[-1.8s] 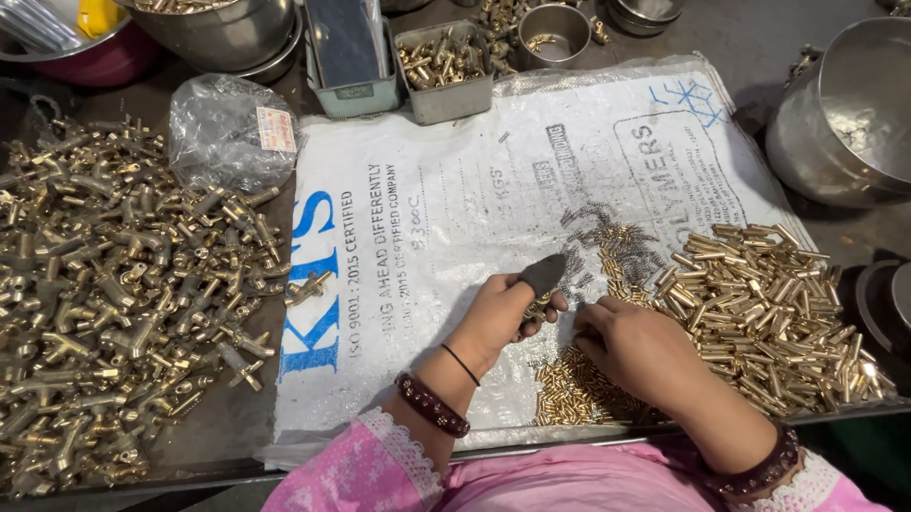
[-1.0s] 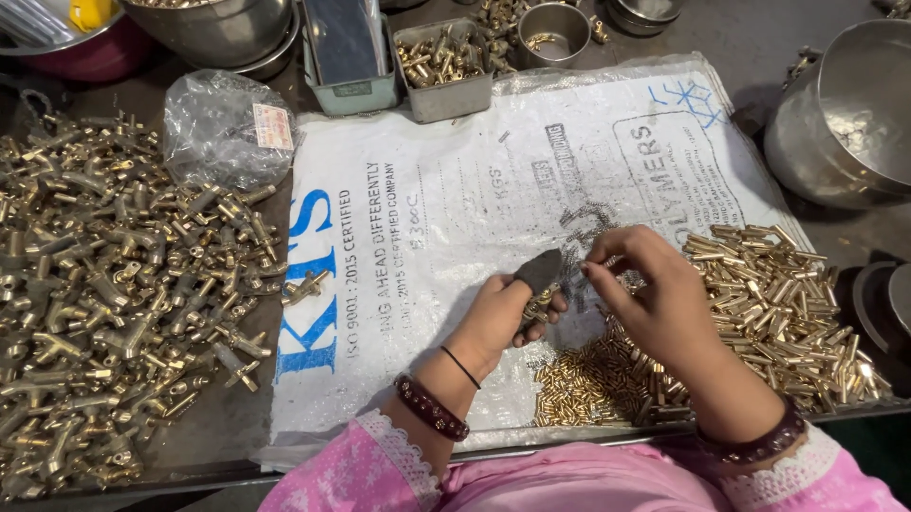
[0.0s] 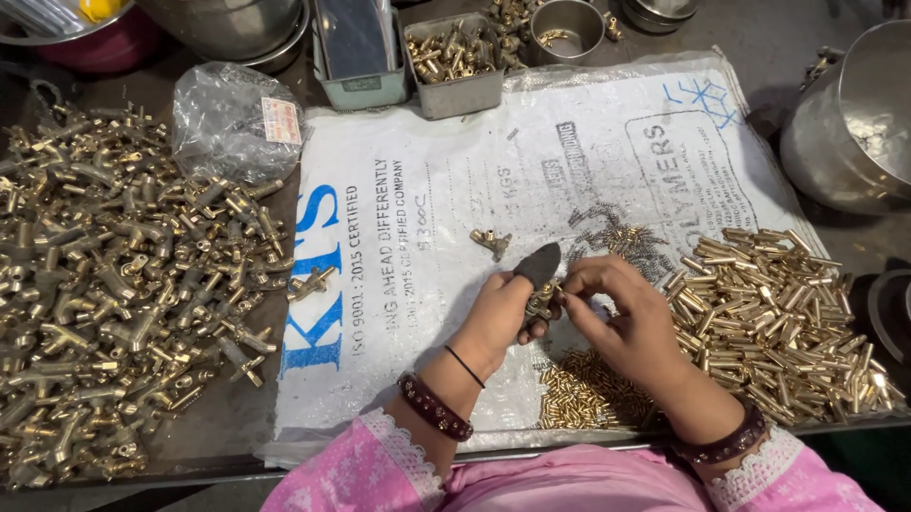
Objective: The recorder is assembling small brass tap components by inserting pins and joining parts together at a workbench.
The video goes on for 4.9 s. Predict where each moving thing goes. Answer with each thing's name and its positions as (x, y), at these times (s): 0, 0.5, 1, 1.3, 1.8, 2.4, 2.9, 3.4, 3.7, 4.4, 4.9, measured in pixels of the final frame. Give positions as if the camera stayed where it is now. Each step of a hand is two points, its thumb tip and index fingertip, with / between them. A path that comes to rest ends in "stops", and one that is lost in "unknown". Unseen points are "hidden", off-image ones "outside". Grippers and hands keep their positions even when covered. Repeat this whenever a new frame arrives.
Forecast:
handful of brass tap bodies: (539, 302) (532, 294) (531, 294) (533, 296) (533, 296) (534, 296) (537, 301) (539, 303) (538, 306) (541, 311) (527, 286)
left hand: (535, 274)/(554, 294) (532, 262)/(557, 283) (535, 260)/(559, 281) (536, 264)/(559, 279) (534, 265)/(556, 279) (535, 269)/(556, 278) (533, 264)/(548, 298) (535, 263)/(550, 294) (535, 279)/(554, 290) (542, 282)/(556, 305) (520, 258)/(547, 293)
right hand: (569, 301)/(574, 289) (570, 301)/(576, 292) (571, 298)/(577, 287) (570, 294)/(577, 283) (567, 297)/(575, 283) (569, 294)/(570, 280) (563, 303)/(568, 287) (560, 303)/(565, 289) (560, 303)/(567, 288) (564, 309)/(565, 302) (626, 264)/(635, 246)

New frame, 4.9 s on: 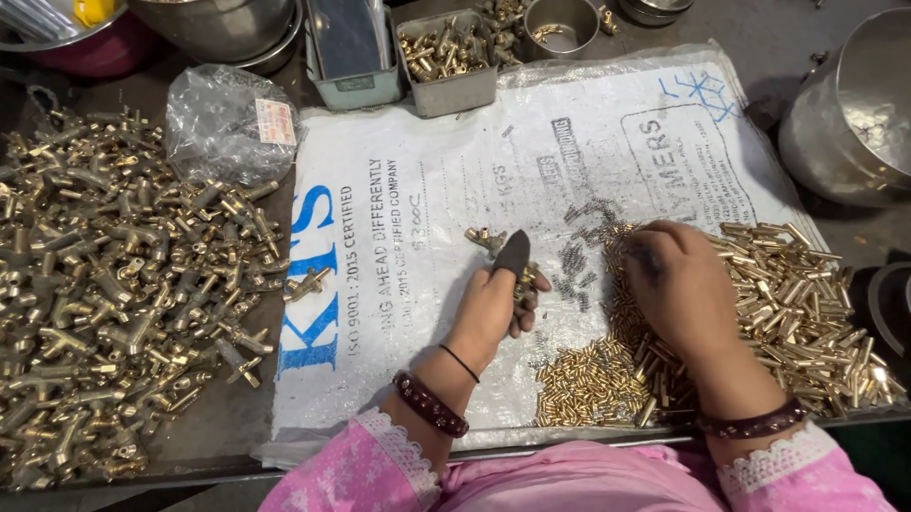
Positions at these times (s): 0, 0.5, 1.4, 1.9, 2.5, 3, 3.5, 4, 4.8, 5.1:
handful of brass tap bodies: (524, 284) (522, 284) (528, 295) (530, 295) (526, 294) (526, 295) (525, 298) stops
right hand: (623, 262)/(632, 244) (693, 267)/(693, 246) (696, 283)/(703, 260) (672, 283)/(680, 262) (567, 294)/(569, 277) (580, 287)/(567, 273) (561, 294)/(553, 280) (560, 290)/(555, 278) (549, 302)/(541, 284) (553, 300)/(551, 270)

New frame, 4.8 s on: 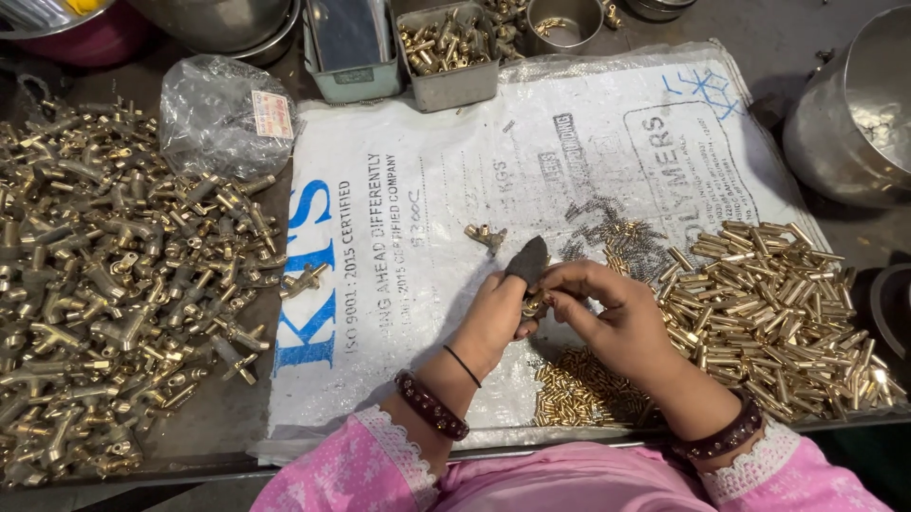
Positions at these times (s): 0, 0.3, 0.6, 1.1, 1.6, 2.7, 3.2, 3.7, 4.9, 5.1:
handful of brass tap bodies: (532, 302) (535, 302) (536, 301) (534, 298) (534, 297) (540, 287) (513, 288) (506, 282) (520, 291) (521, 292)
left hand: (524, 267)/(542, 289) (528, 263)/(546, 291) (530, 264)/(549, 285) (520, 256)/(541, 292) (517, 252)/(544, 274) (549, 291)/(562, 279) (513, 267)/(526, 251) (498, 263)/(514, 245) (521, 273)/(533, 267) (522, 272)/(532, 266)
right hand: (554, 303)/(547, 284) (558, 301)/(557, 270) (558, 304)/(559, 271) (560, 306)/(552, 278) (560, 306)/(554, 280) (564, 306)/(566, 260) (577, 283)/(569, 266) (529, 404)/(521, 380) (569, 382)/(554, 362) (566, 353)/(554, 336)

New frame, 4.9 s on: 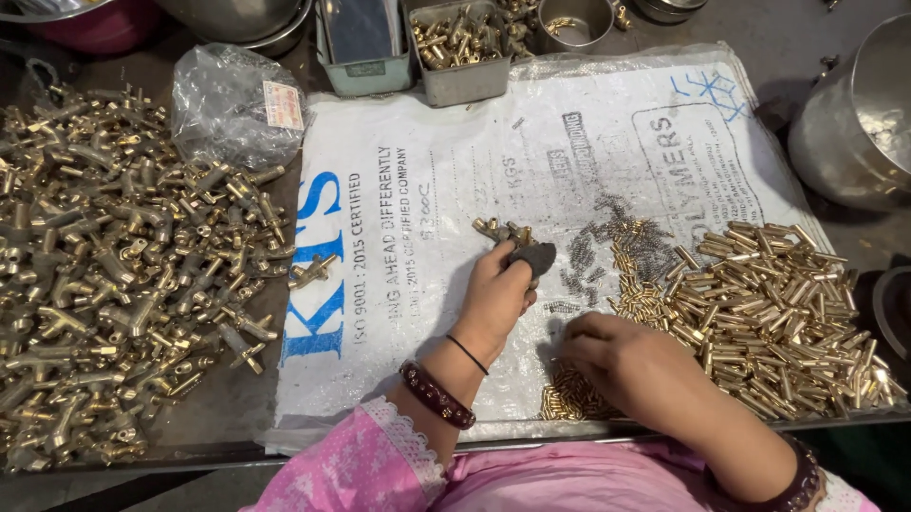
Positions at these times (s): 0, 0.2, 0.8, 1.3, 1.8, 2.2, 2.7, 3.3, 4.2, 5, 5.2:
left hand: (531, 264)/(542, 258) (531, 263)/(541, 257) (525, 259)/(537, 250) (521, 259)/(532, 248) (519, 258)/(531, 249) stops
right hand: (578, 373)/(562, 353) (577, 343)/(564, 326) (559, 274)/(556, 259) (566, 271)/(556, 253) (568, 270)/(554, 251) (564, 275)/(550, 261) (543, 289)/(540, 278) (549, 287)/(544, 274) (563, 279)/(551, 272) (554, 285)/(538, 269) (550, 284)/(540, 273)

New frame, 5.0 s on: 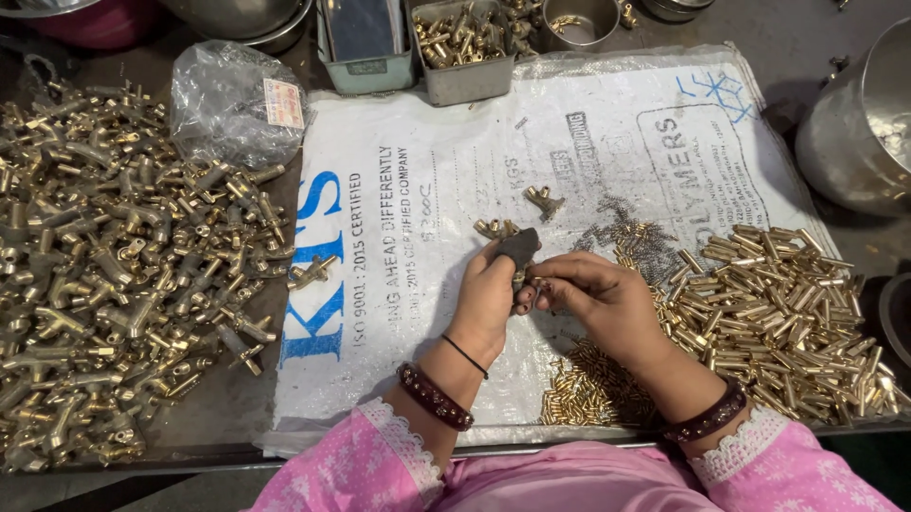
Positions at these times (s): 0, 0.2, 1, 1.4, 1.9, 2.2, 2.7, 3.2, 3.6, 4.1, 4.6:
handful of brass tap bodies: (521, 279) (521, 279) (522, 282) (520, 279) (523, 284) (525, 283) (524, 287) (528, 291) (535, 293) (530, 286) (516, 253)
left hand: (514, 255)/(531, 244) (514, 255)/(531, 245) (515, 256)/(533, 246) (512, 254)/(531, 242) (520, 265)/(527, 242) (520, 263)/(531, 241) (520, 264)/(528, 241) (529, 267)/(540, 253) (540, 261)/(561, 258) (537, 262)/(555, 267) (509, 246)/(525, 231)
right hand: (553, 287)/(536, 271) (549, 286)/(539, 275) (538, 294)/(542, 283) (534, 297)/(542, 288) (531, 294)/(545, 285) (536, 291)/(554, 285) (535, 293)/(543, 284) (537, 296)/(544, 285) (638, 216)/(645, 199) (596, 237)/(596, 203) (541, 271)/(538, 233)

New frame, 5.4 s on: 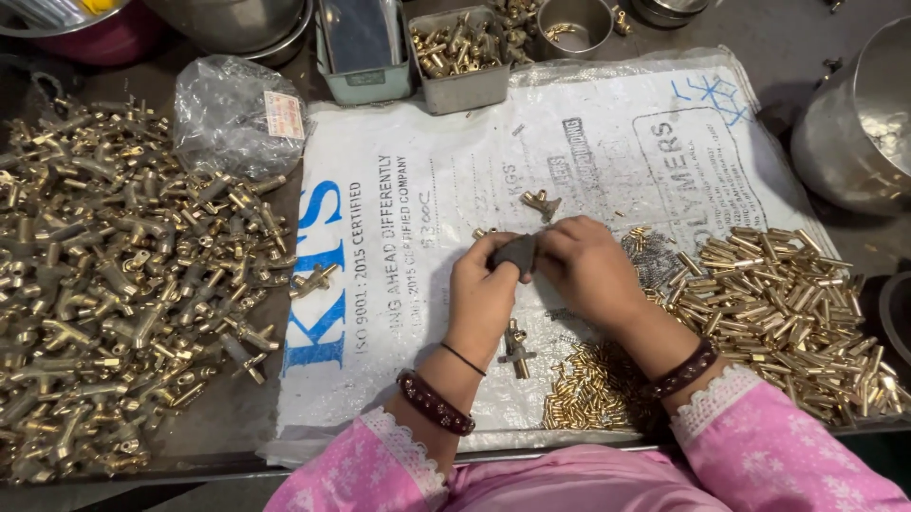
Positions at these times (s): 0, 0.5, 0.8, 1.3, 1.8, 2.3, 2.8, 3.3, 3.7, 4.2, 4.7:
handful of brass tap bodies: (518, 260) (491, 240) (444, 232) (465, 228) (546, 275) (545, 276) (513, 261) (545, 284) (563, 302) (548, 323) (532, 287)
branched brass tap body: (541, 205) (525, 214) stops
left hand: (517, 260)/(526, 244) (510, 261)/(507, 217) (459, 243)/(454, 205) (474, 254)/(476, 207) (548, 295)/(555, 257) (550, 299)/(564, 268) (519, 271)/(539, 246) (553, 302)/(579, 287) (565, 323)/(590, 305) (570, 320)/(584, 321) (538, 259)/(556, 288)
right hand: (539, 265)/(537, 246) (572, 264)/(571, 252) (541, 277)/(534, 267) (510, 308)/(496, 291) (572, 270)/(568, 253) (568, 280)/(567, 259) (710, 243)/(714, 227) (693, 233)/(693, 219) (602, 277)/(598, 264) (588, 304)/(586, 281) (618, 310)/(621, 295)

